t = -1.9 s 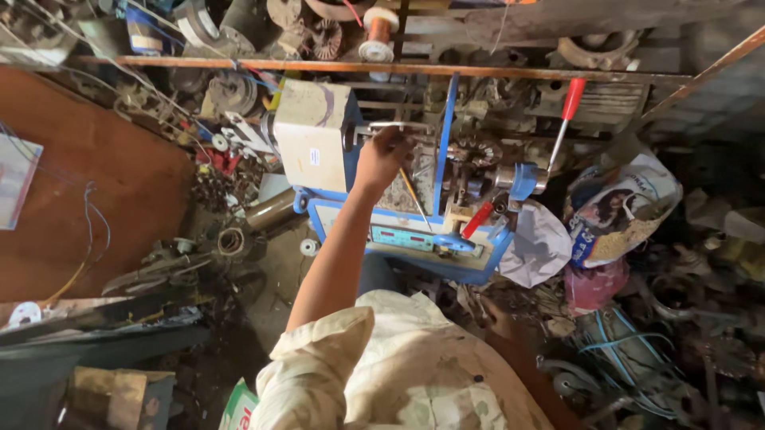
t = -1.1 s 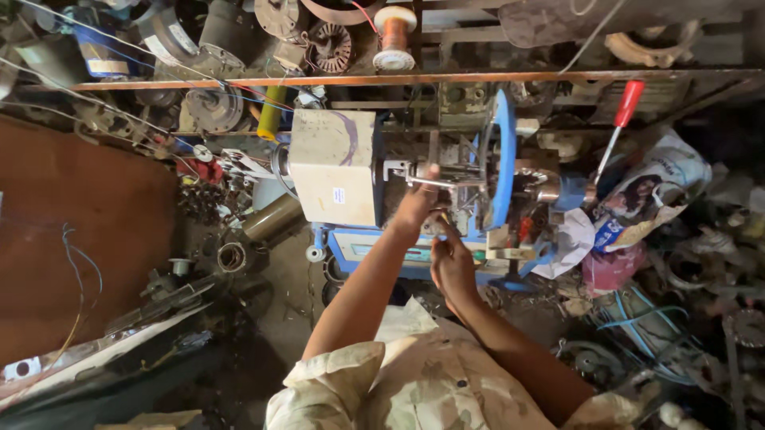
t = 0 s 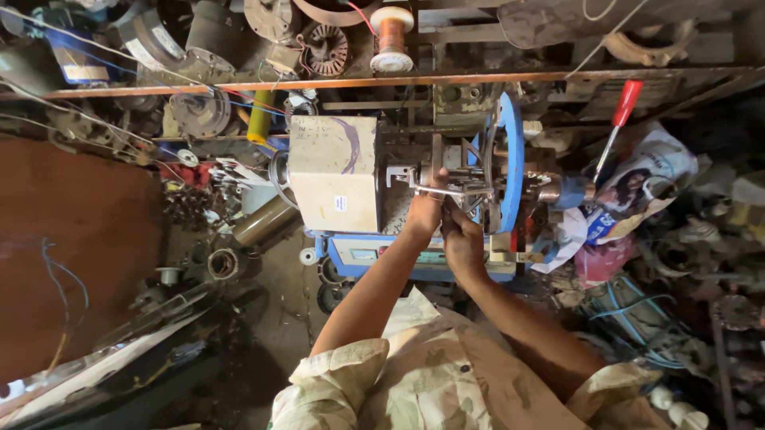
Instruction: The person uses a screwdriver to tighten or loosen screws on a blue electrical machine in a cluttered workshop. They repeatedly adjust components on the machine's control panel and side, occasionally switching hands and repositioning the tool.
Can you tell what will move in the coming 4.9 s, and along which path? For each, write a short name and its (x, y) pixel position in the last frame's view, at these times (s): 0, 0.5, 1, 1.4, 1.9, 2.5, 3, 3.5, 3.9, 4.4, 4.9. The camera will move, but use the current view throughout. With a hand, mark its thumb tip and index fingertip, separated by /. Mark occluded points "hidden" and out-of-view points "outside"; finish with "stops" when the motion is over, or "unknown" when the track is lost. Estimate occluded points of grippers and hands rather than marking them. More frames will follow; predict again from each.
small steel spanner: (447, 204) (441, 212) (438, 219) (434, 241) (452, 284) (454, 208) (450, 190) (450, 200) (443, 202) hidden hidden
metal winding arm with bent rod: (436, 190) (427, 196) (422, 207) (423, 208) (430, 204) (442, 195) (442, 164) (445, 186) (446, 174) (447, 187) (446, 192)
left hand: (441, 177)/(441, 190) (437, 175)/(443, 194) (432, 179)/(438, 185) (434, 179)/(432, 202) (442, 179)/(445, 189) (452, 178)/(452, 195) (449, 182)/(450, 188) (450, 188)/(447, 190) (453, 188)/(452, 193) (451, 193)/(453, 191) (452, 195)/(453, 190)
right hand: (443, 217)/(440, 200) (439, 219)/(440, 205) (436, 222)/(435, 223) (433, 250)/(435, 245) (439, 282)/(450, 278) (462, 214)/(461, 211) (461, 184)/(455, 189) (460, 202)/(457, 200) (448, 188)/(442, 191) (449, 206)/(443, 195) (449, 215)/(440, 197)

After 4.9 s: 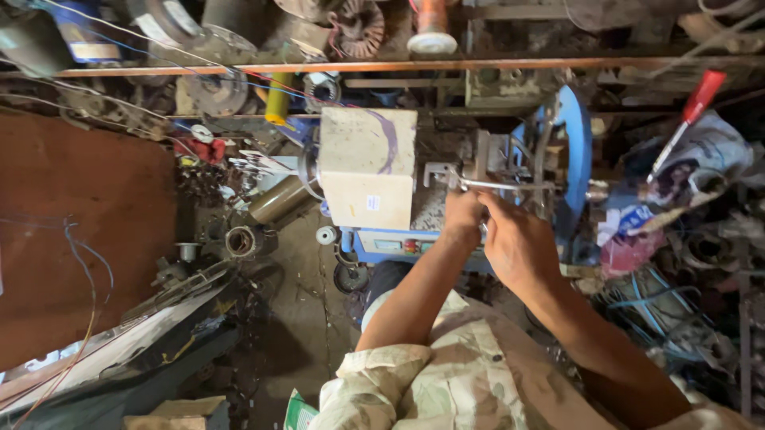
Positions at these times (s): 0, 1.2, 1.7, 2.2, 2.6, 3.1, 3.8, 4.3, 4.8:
metal winding arm with bent rod: (480, 183) (473, 167) (465, 186) (459, 194) (463, 180) (468, 166) (473, 158) (474, 162) (472, 165)
left hand: (488, 187)/(488, 179) (479, 189)/(485, 185) (471, 199)/(476, 205) (465, 196)/(467, 200) (465, 174)/(468, 188) (471, 167)/(476, 173) (479, 153)/(479, 157) (480, 158)/(474, 174) (484, 157)/(481, 175)
right hand: (492, 217)/(483, 197) (505, 158)/(486, 159) (513, 192)/(485, 208) (487, 227)/(476, 209) (488, 222)/(473, 238) (481, 237)/(486, 216) (484, 198)/(471, 195) (481, 200)/(469, 194) (483, 197)/(468, 186)

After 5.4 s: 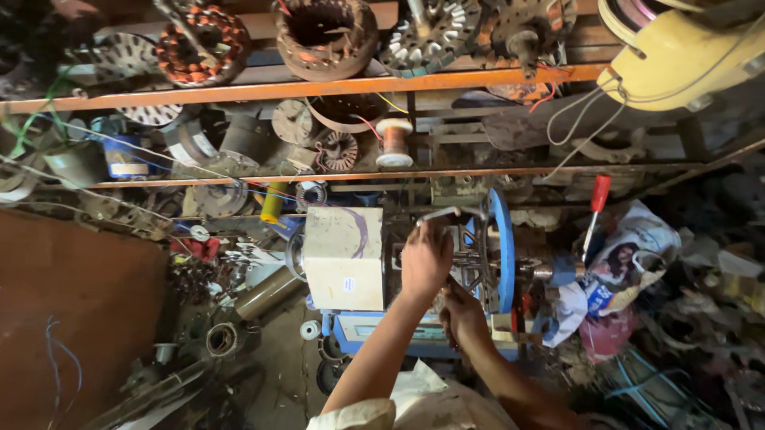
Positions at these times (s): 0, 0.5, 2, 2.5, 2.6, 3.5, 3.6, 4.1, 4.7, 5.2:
small steel spanner: (447, 284) (451, 289) (443, 288) (443, 286) (443, 284) (438, 292) (438, 292) (438, 291) (448, 299) (448, 300)
left hand: (451, 232)/(438, 230) (459, 218)/(448, 221) (445, 215)/(442, 225) (445, 214)/(440, 224) (442, 214)/(438, 222) (443, 213)/(434, 225) (443, 212)/(434, 224) (441, 213)/(434, 223) (444, 216)/(441, 225) (447, 218)/(446, 226)
right hand: (448, 290)/(440, 275) (449, 298)/(444, 286) (441, 299)/(438, 283) (443, 301)/(446, 280) (443, 297)/(447, 276) (437, 301)/(436, 284) (438, 300)/(438, 282) (437, 301)/(438, 285) (447, 312)/(448, 288) (445, 318)/(447, 284)

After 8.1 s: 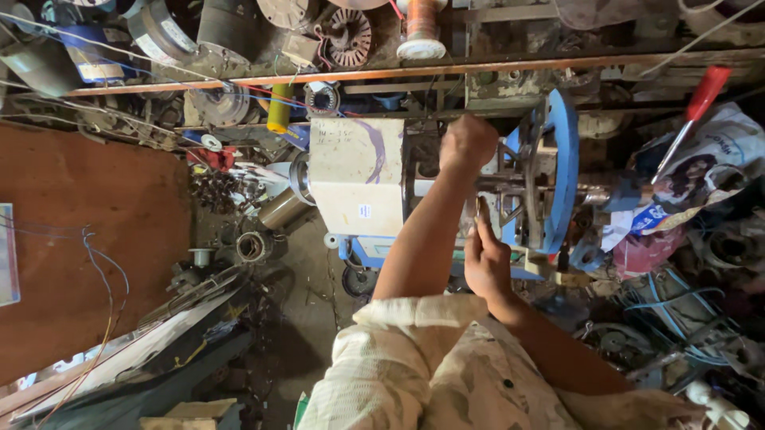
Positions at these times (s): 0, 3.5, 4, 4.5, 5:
small steel spanner: (476, 210) hidden (552, 362) (487, 302) (458, 235)
left hand: (484, 130)/(480, 134) outside (454, 371)/(461, 378) (461, 263)/(468, 269) (492, 122)/(474, 108)
right hand: (473, 233)/(481, 204) (567, 408)/(562, 382) (559, 365)/(538, 339) (490, 304)/(484, 300) (468, 241)/(457, 246)

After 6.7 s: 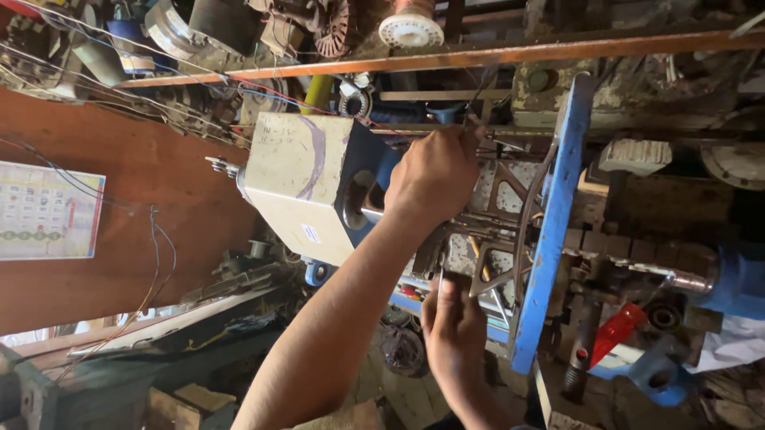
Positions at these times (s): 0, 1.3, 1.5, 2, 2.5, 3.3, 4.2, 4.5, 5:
small steel spanner: (441, 276) (455, 254) (457, 254) (458, 265) (461, 263) hidden (461, 278) (466, 265) hidden
metal winding arm with bent rod: (480, 136) (480, 143) (489, 151) (490, 162) (491, 164) (488, 157) (498, 163) (495, 159) (512, 144)
left hand: (475, 127)/(468, 145) (479, 127)/(468, 143) (497, 145)/(474, 170) (486, 149)/(476, 168) (487, 161)/(472, 174) (475, 177)/(473, 173) (490, 158)/(478, 172) (488, 145)/(482, 162) (513, 123)/(496, 126)
right hand: (445, 281)/(430, 301) (454, 249)/(452, 232) (455, 257)/(455, 241) (466, 269)/(458, 253) (459, 258)/(457, 240) (462, 235)/(464, 216) (471, 276)/(456, 295) (485, 245)/(467, 237) outside

